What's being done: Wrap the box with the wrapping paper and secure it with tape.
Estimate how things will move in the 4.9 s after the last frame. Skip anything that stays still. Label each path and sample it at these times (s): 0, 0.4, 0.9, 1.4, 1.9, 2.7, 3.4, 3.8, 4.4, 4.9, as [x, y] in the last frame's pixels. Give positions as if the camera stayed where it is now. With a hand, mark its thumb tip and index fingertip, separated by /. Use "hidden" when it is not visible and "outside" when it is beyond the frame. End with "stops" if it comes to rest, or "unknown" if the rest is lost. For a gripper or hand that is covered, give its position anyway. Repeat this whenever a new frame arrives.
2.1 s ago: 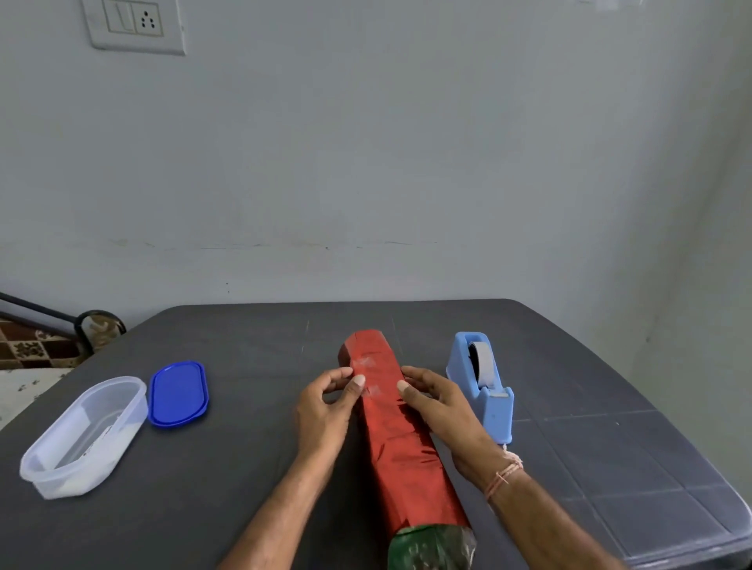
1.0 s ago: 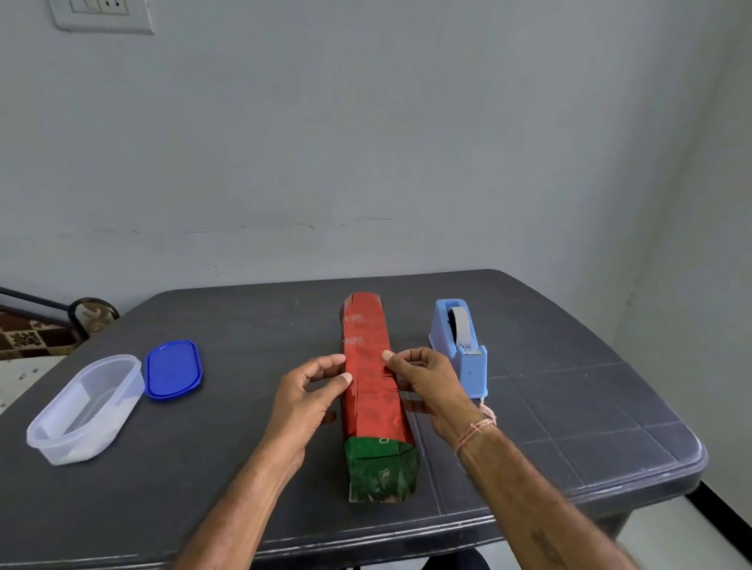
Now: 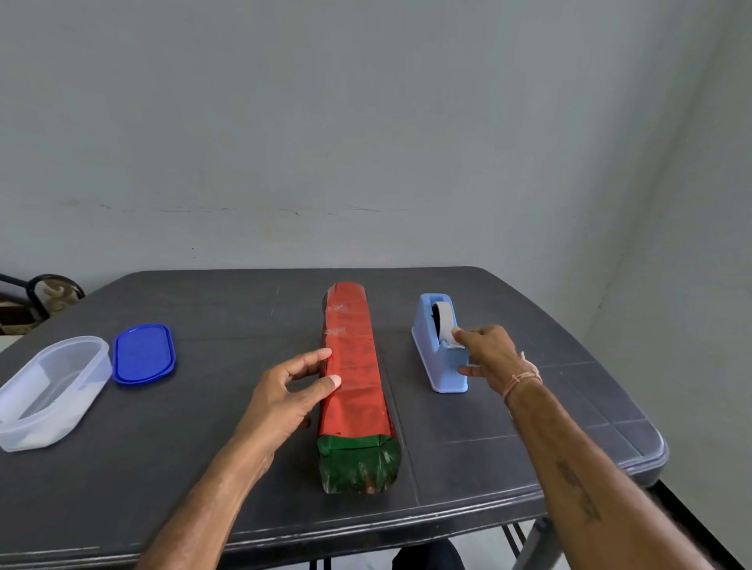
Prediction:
piece of clear tape: hidden hidden hidden [455, 347] [457, 354] [455, 368] [331, 367] hidden hidden hidden
left hand: [339, 376]/[332, 348] [338, 376]/[331, 346] [337, 377]/[331, 347] [338, 377]/[331, 348] [337, 379]/[330, 348] [341, 379]/[336, 349] [344, 381]/[331, 343] stops
right hand: [453, 333]/[459, 344] [451, 337]/[455, 343] [452, 346]/[456, 354] [453, 354]/[452, 366] [456, 359]/[452, 369] [453, 373]/[445, 383] [327, 360]/[349, 367] [323, 372]/[349, 369] [324, 377]/[350, 362] [330, 374]/[355, 348]

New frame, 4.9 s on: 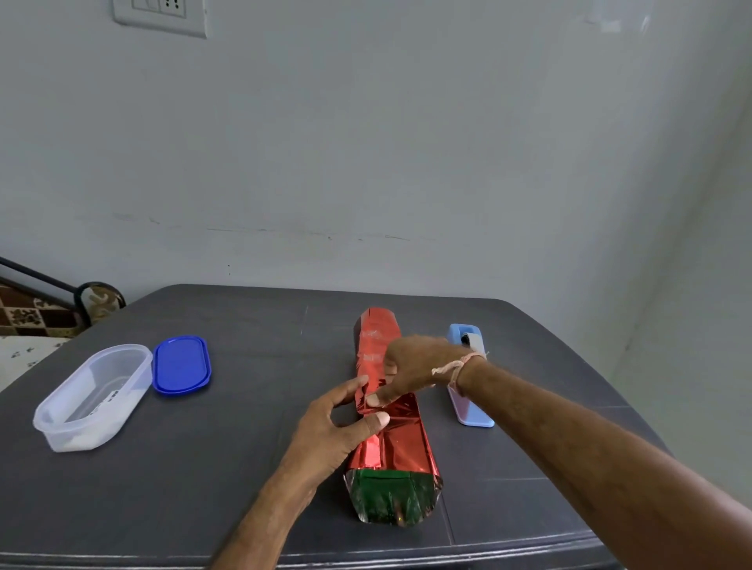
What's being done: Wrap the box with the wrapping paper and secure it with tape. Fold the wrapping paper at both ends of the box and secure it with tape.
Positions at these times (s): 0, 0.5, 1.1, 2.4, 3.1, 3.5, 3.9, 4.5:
box wrapped in red foil paper: [389, 411] [390, 413] [392, 413] [416, 417] [403, 405] [365, 401] [366, 412] [390, 370]
left hand: [388, 412]/[368, 368] [388, 416]/[369, 370] [388, 414]/[369, 369] [447, 422]/[418, 381] [387, 373]/[390, 387] [377, 353]/[371, 369] [354, 380]/[363, 396] [383, 333]/[368, 303]
right hand: [366, 399]/[390, 374] [372, 404]/[390, 381] [363, 392]/[391, 383] [439, 365]/[419, 395] [413, 358]/[418, 347] [394, 361]/[388, 350] [395, 372]/[386, 378] [424, 343]/[421, 301]

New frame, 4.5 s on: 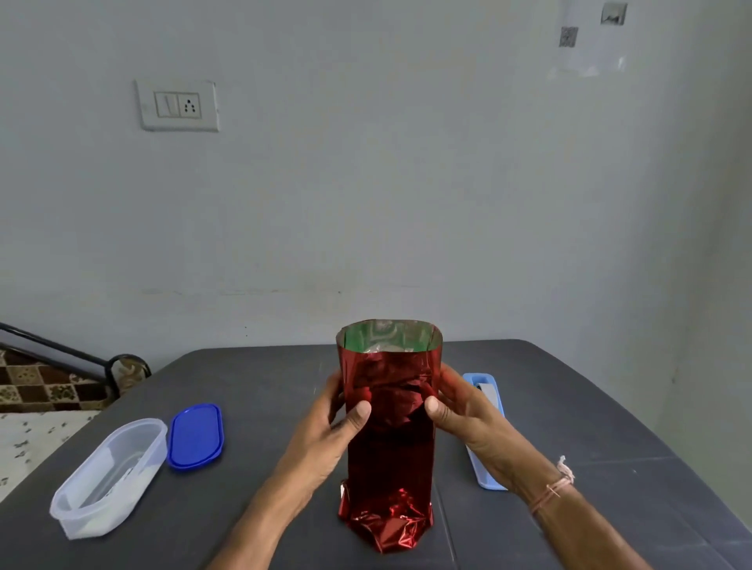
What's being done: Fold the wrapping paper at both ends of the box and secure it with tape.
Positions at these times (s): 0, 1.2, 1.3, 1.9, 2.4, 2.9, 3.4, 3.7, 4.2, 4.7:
left hand: [374, 401]/[365, 365] [382, 404]/[381, 378] [375, 383]/[380, 376] [383, 384]/[384, 364] [386, 362]/[388, 368] [396, 359]/[385, 369] stops
right hand: [423, 404]/[419, 359] [408, 417]/[400, 370] [406, 422]/[399, 375] [408, 424]/[400, 363] [400, 441]/[387, 375] [407, 429]/[409, 367] [403, 395]/[404, 364] [402, 387]/[403, 379] [389, 403]/[399, 377] [402, 401]/[415, 368]

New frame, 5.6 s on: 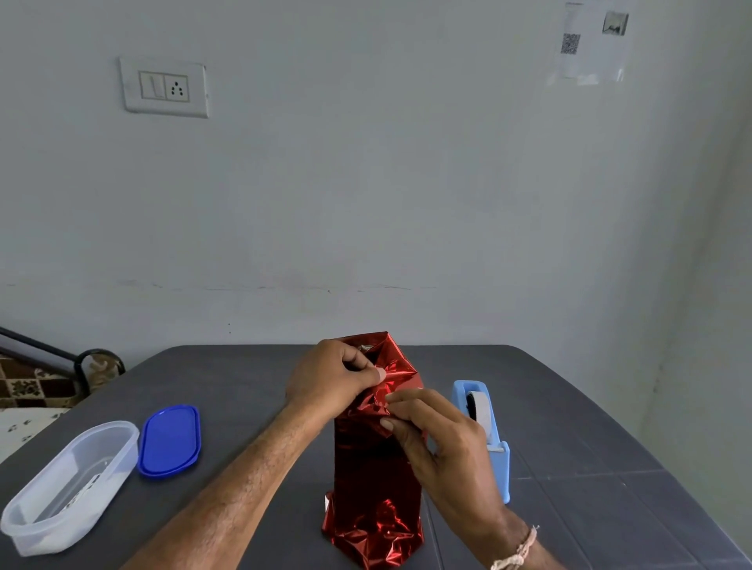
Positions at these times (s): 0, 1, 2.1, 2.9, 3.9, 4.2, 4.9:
left hand: [387, 370]/[377, 377] [383, 371]/[377, 372] [356, 377]/[358, 373] [384, 400]/[380, 375] [384, 370]/[369, 367] [384, 384]/[376, 369] [375, 386]/[368, 356]
right hand: [390, 414]/[387, 406] [388, 427]/[389, 429] [401, 402]/[399, 381] [412, 391]/[397, 374] [380, 410]/[378, 368] [394, 392]/[387, 361] [391, 395]/[386, 355]

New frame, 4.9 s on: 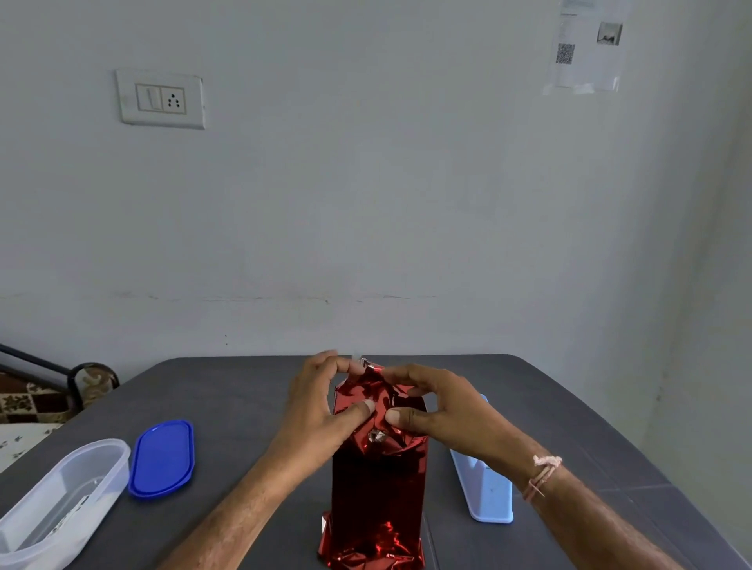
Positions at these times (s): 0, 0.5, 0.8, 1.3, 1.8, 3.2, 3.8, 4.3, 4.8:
box wrapped in red foil paper: [377, 468] [376, 470] [376, 470] [376, 471] [376, 478] [375, 485] stops
left hand: [372, 403]/[365, 372] [372, 403]/[371, 382] [378, 395]/[380, 378] [383, 410]/[378, 379] [382, 413]/[378, 382] [379, 411]/[376, 381] [379, 413]/[378, 383] [380, 423]/[381, 386] [381, 424]/[381, 389]
right hand: [389, 412]/[384, 370] [378, 409]/[375, 384] [377, 415]/[382, 370] [377, 437]/[384, 363] [413, 404]/[421, 356] [489, 451]/[497, 454] [489, 460]/[493, 467] [491, 471]/[497, 480] [498, 480]/[492, 492]

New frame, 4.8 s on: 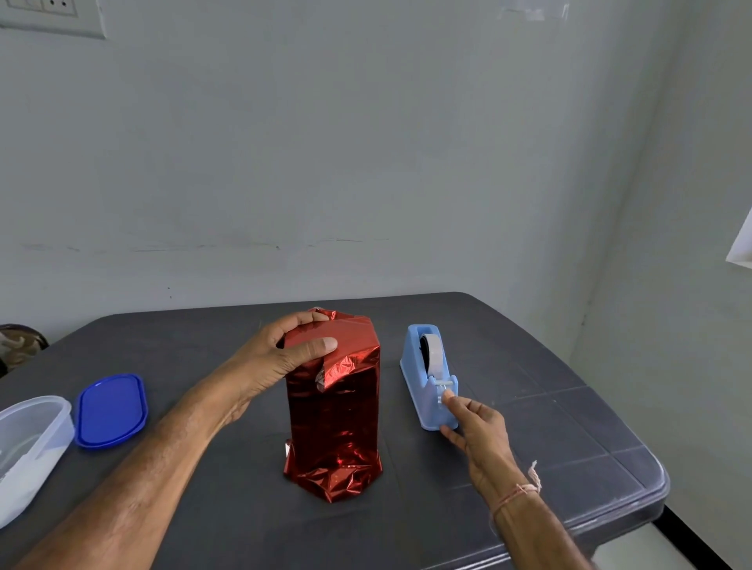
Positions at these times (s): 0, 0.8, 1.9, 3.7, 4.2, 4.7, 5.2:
piece of clear tape: [444, 388] [447, 393] [347, 303] hidden hidden hidden hidden
left hand: [334, 345]/[334, 319] [334, 348]/[333, 319] [335, 341]/[325, 314] [335, 340]/[330, 317] [335, 340]/[330, 315] [334, 342]/[327, 313] [331, 327]/[327, 301]
right hand: [446, 394]/[440, 405] [444, 398]/[442, 409] [351, 302]/[368, 317] [323, 318]/[361, 319] [315, 319]/[345, 312] [322, 318]/[345, 300] [363, 351]/[356, 329]

